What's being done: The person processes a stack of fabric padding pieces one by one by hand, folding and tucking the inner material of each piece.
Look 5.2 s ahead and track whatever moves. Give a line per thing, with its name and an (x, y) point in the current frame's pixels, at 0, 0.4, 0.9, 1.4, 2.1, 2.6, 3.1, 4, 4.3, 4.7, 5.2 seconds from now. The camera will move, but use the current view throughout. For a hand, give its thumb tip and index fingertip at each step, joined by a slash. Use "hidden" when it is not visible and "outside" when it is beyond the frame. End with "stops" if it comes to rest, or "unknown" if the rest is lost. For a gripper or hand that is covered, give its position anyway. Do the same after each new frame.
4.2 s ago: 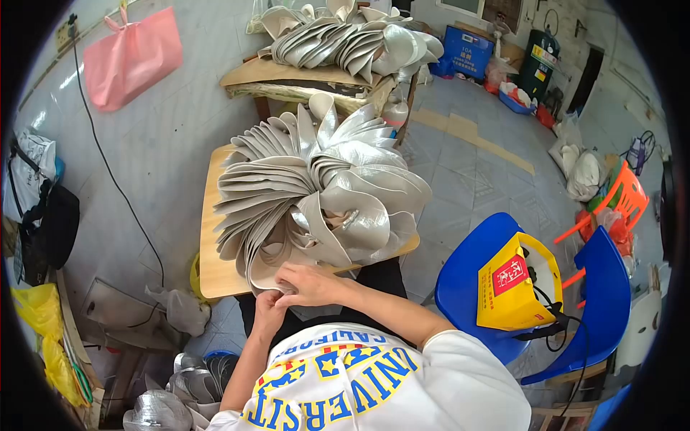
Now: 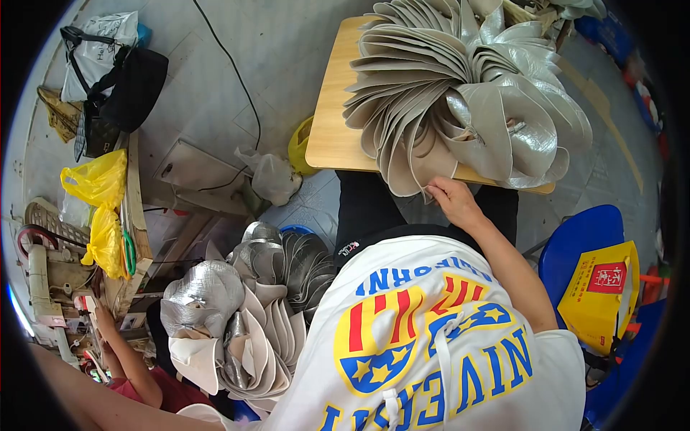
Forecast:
beige fabric padding piece with white inner lining: hidden hidden hidden (422, 166) (413, 155) (410, 157) (430, 165) (426, 173) (436, 170) (424, 175) (424, 184)

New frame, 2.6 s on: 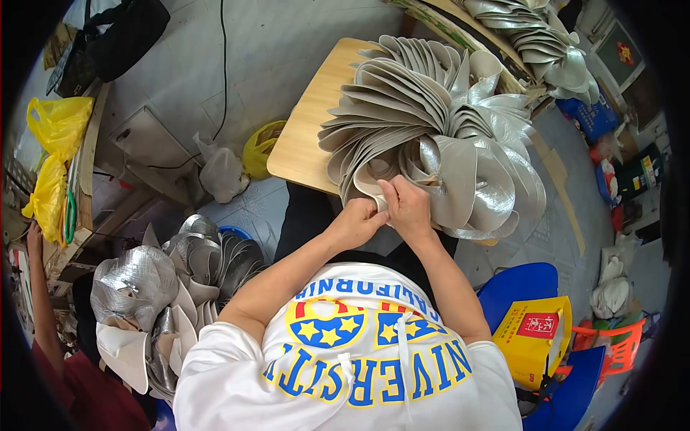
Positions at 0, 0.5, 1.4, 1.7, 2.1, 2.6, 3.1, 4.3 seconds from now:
beige fabric padding piece with white inner lining: (375, 190) (391, 202) (387, 209) (395, 207) (384, 209) (379, 217) stops
left hand: (384, 216)/(376, 225) (375, 226)/(372, 229) (384, 204)/(379, 207) (388, 209)/(383, 214) (382, 203)/(377, 216) (376, 206)/(371, 213) stops
right hand: (382, 184)/(391, 190) (409, 162)/(414, 168) (377, 169)/(389, 181) (402, 150)/(411, 160) (390, 171)/(397, 171) (383, 200)/(389, 201) stops

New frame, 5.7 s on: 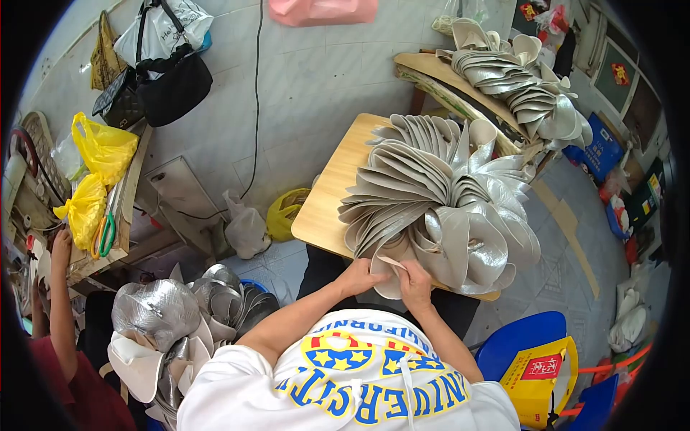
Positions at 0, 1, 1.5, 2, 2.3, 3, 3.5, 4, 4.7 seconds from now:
beige fabric padding piece with white inner lining: (388, 275) (399, 266) (391, 267) (392, 269) (395, 262) (387, 261) (393, 258) (391, 258) (393, 251)
left hand: (388, 277)/(387, 272) (388, 291)/(382, 296) (391, 291)/(391, 288) (385, 252)/(386, 253) (389, 257)/(387, 260) (390, 254)/(388, 255) (390, 256)/(387, 260) (397, 241)/(393, 237) (389, 228)/(390, 236)
right hand: (399, 269)/(400, 267) (410, 237)/(421, 242) (395, 247)/(396, 236) (386, 246)/(392, 245) (404, 240)/(411, 248) (395, 233)/(396, 230) (406, 229)/(406, 235) (401, 234)/(402, 236) (414, 241)/(408, 243)

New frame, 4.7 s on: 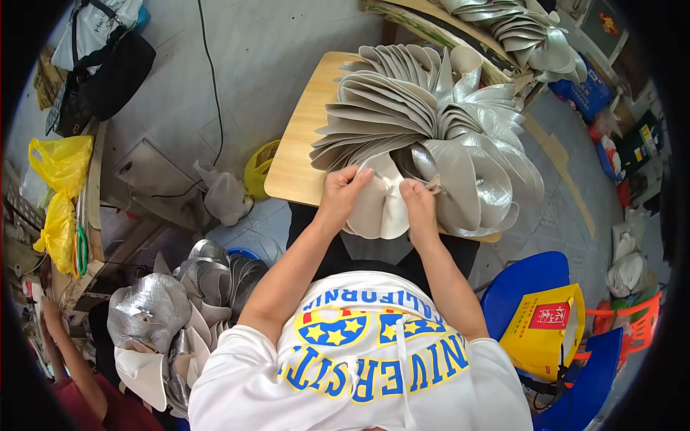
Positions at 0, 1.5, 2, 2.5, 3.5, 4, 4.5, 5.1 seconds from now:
beige fabric padding piece with white inner lining: (378, 198) (380, 182) (389, 183) (388, 181) (376, 178) (380, 178) (379, 172) (380, 178)
left hand: (370, 172)/(373, 181) (360, 199)/(368, 194) (375, 204)/(382, 201) (380, 218)/(384, 205) (359, 177)/(362, 168) (360, 174)/(363, 165) (354, 157)/(358, 153) (355, 160)/(361, 155)
right hand: (401, 184)/(394, 186) (400, 198)/(409, 181) (405, 188)/(403, 180) (416, 155)/(414, 149) (412, 178)/(407, 172) (417, 178)/(411, 172) (378, 203)/(385, 188) (391, 211)/(396, 197)

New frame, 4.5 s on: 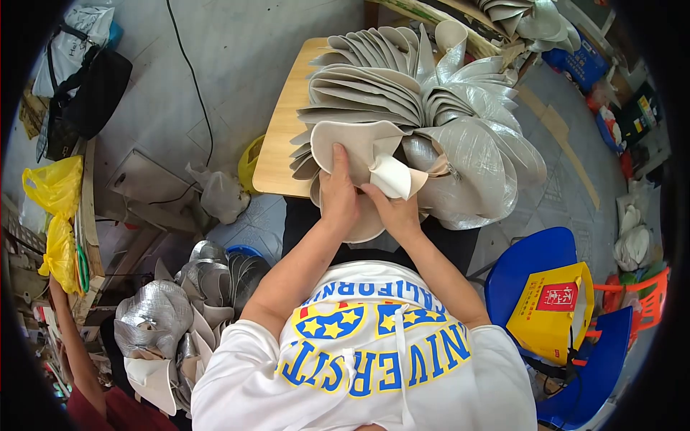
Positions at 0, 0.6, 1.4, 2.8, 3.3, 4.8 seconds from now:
left hand: (333, 145)/(340, 139) (336, 147)/(344, 142) (329, 156)/(338, 150) (324, 157)/(340, 150) (329, 158)/(340, 152) (330, 160)/(343, 151)
right hand: (365, 190)/(372, 173) (379, 198)/(383, 182) (396, 189)/(397, 188) (349, 244)/(342, 231) (390, 206)/(386, 194) (388, 183)/(388, 180)

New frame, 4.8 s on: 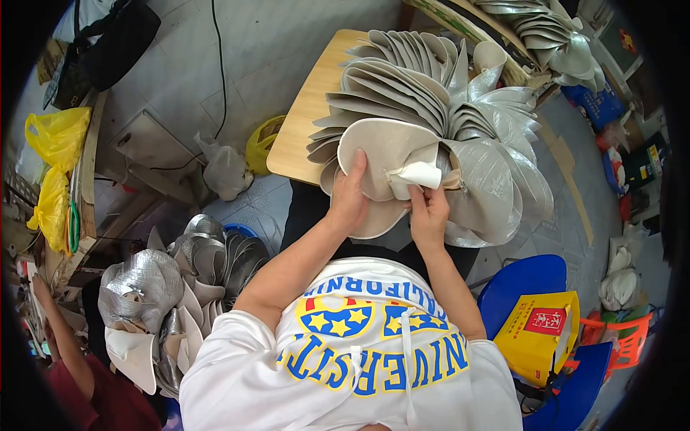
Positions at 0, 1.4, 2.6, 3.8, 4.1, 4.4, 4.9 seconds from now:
beige fabric padding piece with white inner lining: (388, 158) (387, 164) (380, 169) (388, 183) (389, 187) (388, 199) (384, 184)
left hand: (359, 152)/(370, 145) (365, 161)/(372, 150) (358, 165)/(375, 154) (370, 198)/(383, 179) (376, 184)/(388, 179) (370, 188)/(391, 195) (369, 199)/(381, 181)
right hand: (412, 185)/(411, 182) (393, 202)/(402, 200) (398, 202)/(405, 194) (424, 163)/(409, 161) (417, 162)/(404, 163) (410, 163)/(399, 166) (412, 156)/(400, 162)

